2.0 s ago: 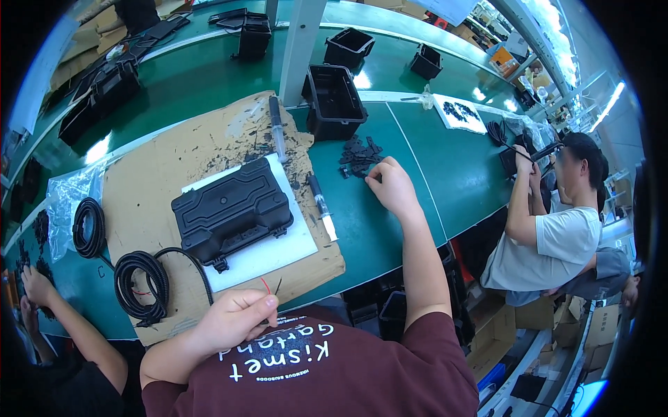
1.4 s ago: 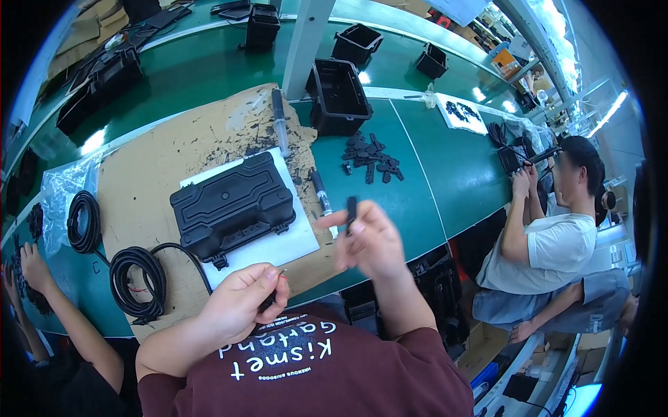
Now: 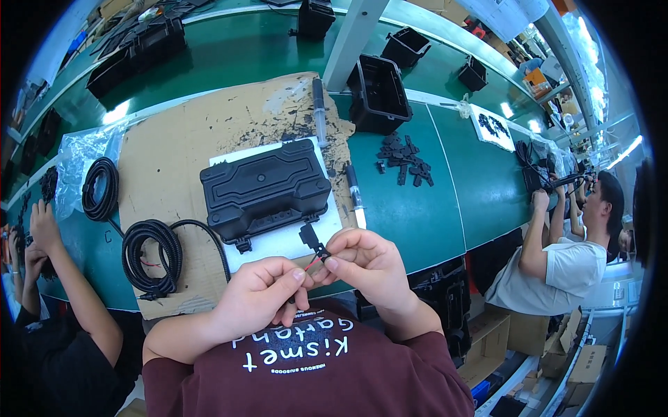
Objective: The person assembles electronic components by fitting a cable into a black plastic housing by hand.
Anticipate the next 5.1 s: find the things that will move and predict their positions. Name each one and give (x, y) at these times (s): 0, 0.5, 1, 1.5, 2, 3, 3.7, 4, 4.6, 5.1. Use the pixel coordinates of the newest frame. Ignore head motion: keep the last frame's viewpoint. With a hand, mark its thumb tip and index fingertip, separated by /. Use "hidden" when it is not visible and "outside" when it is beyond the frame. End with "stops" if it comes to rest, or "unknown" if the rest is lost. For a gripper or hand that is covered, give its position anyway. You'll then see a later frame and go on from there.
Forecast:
small black plastic cable fitting: (312, 240) (309, 242) (297, 258) (288, 280) (289, 283) (283, 294) (276, 274) (276, 271) (270, 260) (271, 256)
glue syringe with white plunger: (355, 194) (355, 194) (355, 194) (355, 194) (355, 194) (355, 194) (355, 194) (356, 197) (361, 300) (350, 305)
left hand: (297, 271)/(310, 285) (297, 270)/(309, 285) (295, 271)/(309, 278) (295, 298)/(295, 254) (296, 299)/(293, 276) (293, 309)/(294, 287) (283, 294)/(292, 298) (283, 291)/(299, 286) (284, 275)/(285, 267) (285, 269)/(287, 261)
right hand: (332, 261)/(327, 250) (330, 261)/(325, 250) (322, 267)/(321, 261) (318, 283)/(311, 275) (316, 290)/(307, 278) (307, 303)/(303, 291) (356, 260)/(352, 215) (371, 238)/(356, 200) (426, 342)/(392, 309) (416, 371)/(380, 336)

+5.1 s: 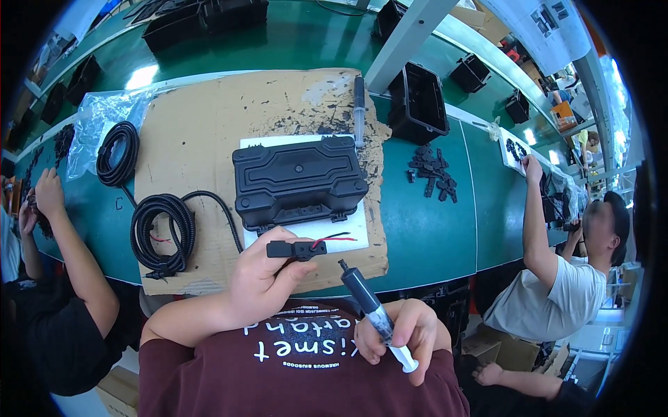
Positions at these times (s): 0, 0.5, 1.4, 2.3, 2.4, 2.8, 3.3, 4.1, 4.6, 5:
coiled black corrugated cable: (163, 234) (161, 235) (162, 234) (162, 235) (162, 234) (163, 235) (165, 237) (162, 242) (155, 253) (155, 250)
small black plastic cable fitting: (295, 250) (295, 257) (300, 272) (310, 266) (311, 269) (312, 281) (307, 232) (338, 245) (338, 228) (337, 216)
glue syringe with white plunger: (375, 312) (363, 319) (362, 322) (370, 325) (371, 325) (374, 324) (386, 215) (388, 219) hidden hidden
left hand: (308, 265)/(311, 257) (309, 270)/(315, 253) (312, 276)/(315, 250) (300, 287)/(298, 271) (298, 289)/(299, 274) (293, 294)/(299, 281) (290, 244)/(304, 255) (229, 361)/(246, 336) (264, 257)/(252, 211) (273, 254)/(260, 212)
right hand: (421, 382)/(398, 345) (408, 390)/(372, 357) (418, 391)/(373, 354) (447, 377)/(392, 351) (450, 374)/(395, 350) (457, 366)/(401, 345) (383, 252)/(382, 220) (336, 302)/(330, 286) (347, 193)/(347, 194) (346, 191)/(347, 187)

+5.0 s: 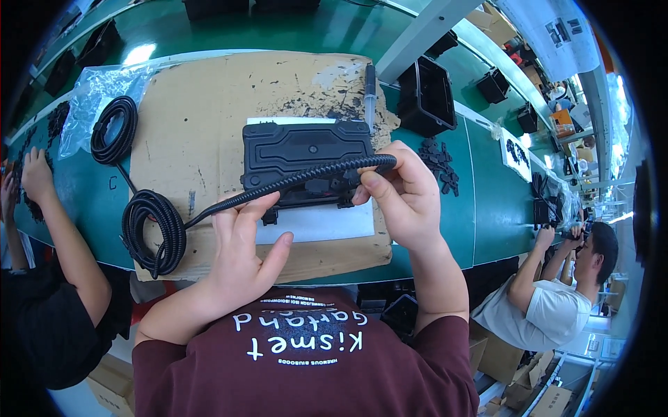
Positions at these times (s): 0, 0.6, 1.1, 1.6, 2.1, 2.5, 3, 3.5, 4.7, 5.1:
small black plastic cable fitting: (353, 201) (351, 186) hidden hidden hidden hidden hidden hidden hidden hidden
left hand: (280, 239)/(270, 193) (288, 236)/(285, 195) (291, 236)/(294, 199) (284, 234)/(280, 201) (274, 212)/(283, 174) (274, 203)/(289, 170) (279, 196)/(287, 153) (283, 190)/(278, 133) (286, 186)/(280, 134) (272, 214)/(241, 152)
right hand: (362, 176)/(365, 172) (373, 175)/(372, 172) (374, 186)/(377, 180) (361, 186)/(359, 176) (350, 185)/(341, 176) (350, 187)/(343, 178) (335, 188)/(335, 175) (337, 183)/(333, 171) (336, 187)/(332, 180) (331, 186)/(322, 178)

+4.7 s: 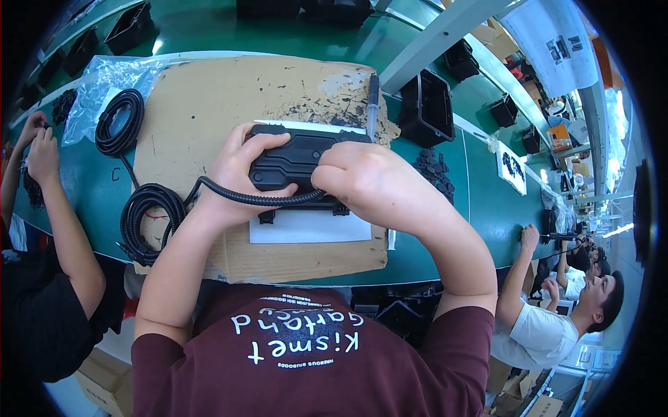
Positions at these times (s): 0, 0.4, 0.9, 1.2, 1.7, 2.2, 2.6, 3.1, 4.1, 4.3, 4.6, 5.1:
black plastic housing box: (303, 164) (297, 167) (294, 167) (291, 167) (500, 224) (500, 217) (489, 205) (502, 212) stops
coiled black corrugated cable: (153, 222) (154, 226) (151, 222) (149, 220) (411, 234) (448, 242) stops
black plastic housing box: (426, 108) (426, 108) (426, 108) (426, 108) (426, 108) (426, 108) (426, 108) (426, 108) (401, 154) (352, 203) (321, 223) (304, 158)
left hand: (287, 188)/(284, 137) (273, 214)/(246, 152) (188, 257)/(177, 217) (171, 246)/(156, 224) (384, 285)/(388, 244) (422, 271)/(444, 257) (311, 282)/(328, 265) (275, 248)/(281, 234) (245, 212)/(247, 173) (258, 196)/(275, 160) (280, 243)/(263, 172) (263, 199)/(248, 140)
right hand: (337, 190)/(334, 183) (331, 190)/(324, 182) (312, 205)/(308, 190) (305, 205)/(306, 191) (513, 248)/(508, 247) (507, 219)/(508, 215) (500, 203)/(506, 193) (541, 227)/(544, 223) (440, 177)/(451, 149) (379, 235)/(359, 231) (351, 257)/(324, 255) (415, 219)/(423, 209)

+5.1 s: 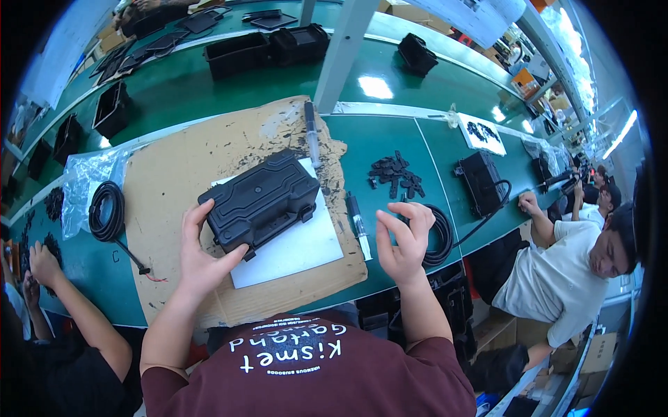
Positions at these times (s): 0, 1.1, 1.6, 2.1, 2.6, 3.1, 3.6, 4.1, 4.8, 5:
coiled black corrugated cable: (435, 236) (435, 236) (435, 236) (430, 235) (433, 233) (432, 237) (420, 244) stops
coiled black corrugated cable: (106, 211) (106, 211) (106, 211) (106, 211) (106, 211) (106, 211) (109, 210) (105, 242) (154, 278) (153, 280)
left hand: (237, 248)/(208, 203) (211, 231)/(190, 190) (225, 244)/(199, 198) (214, 247)/(176, 204) (213, 266)/(181, 229) (186, 267)/(153, 236) (119, 242)/(122, 220) (114, 265)/(115, 245) (222, 294)/(211, 269) (236, 280)/(229, 264)
right hand: (378, 225)/(378, 214) (395, 293)/(402, 294) (414, 292)/(421, 280) (443, 230)/(462, 218) (446, 225)/(469, 212) (465, 227)/(485, 221) (477, 232)/(501, 221) (425, 220)/(431, 205) (400, 191)/(407, 191) (395, 190)/(404, 192)

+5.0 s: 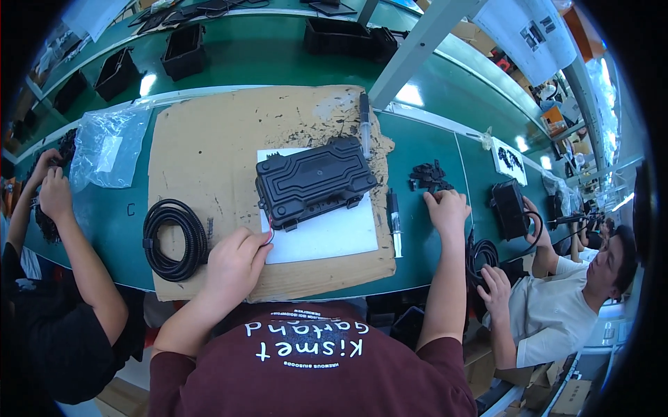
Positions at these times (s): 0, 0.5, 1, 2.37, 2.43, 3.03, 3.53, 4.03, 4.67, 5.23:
coiled black corrugated cable: (175, 240) (180, 239) (200, 246) (214, 252) (215, 254) (216, 254) (218, 253) (216, 255) (229, 251) (228, 254)
small black plastic cable fitting: hidden (447, 190) (388, 182) (337, 236) (333, 236) (329, 240) (318, 253) (315, 249) (313, 255) (304, 259)
left hand: (267, 255)/(264, 237) (265, 281)/(268, 269) (287, 252)/(286, 246) (309, 280)/(309, 274) (309, 279)/(310, 274) (308, 274)/(307, 272) (303, 278)/(302, 273) (305, 276)/(303, 274) (315, 274)/(311, 246) (302, 279)/(294, 248)
right hand: (429, 197)/(436, 200) (436, 200)/(437, 203) (388, 195)/(382, 184) (346, 254)/(336, 250) (343, 255)/(332, 248) (338, 264)/(330, 249) (338, 263)/(332, 249) (336, 263)/(332, 248) (332, 270)/(333, 262) (326, 269)/(327, 265)

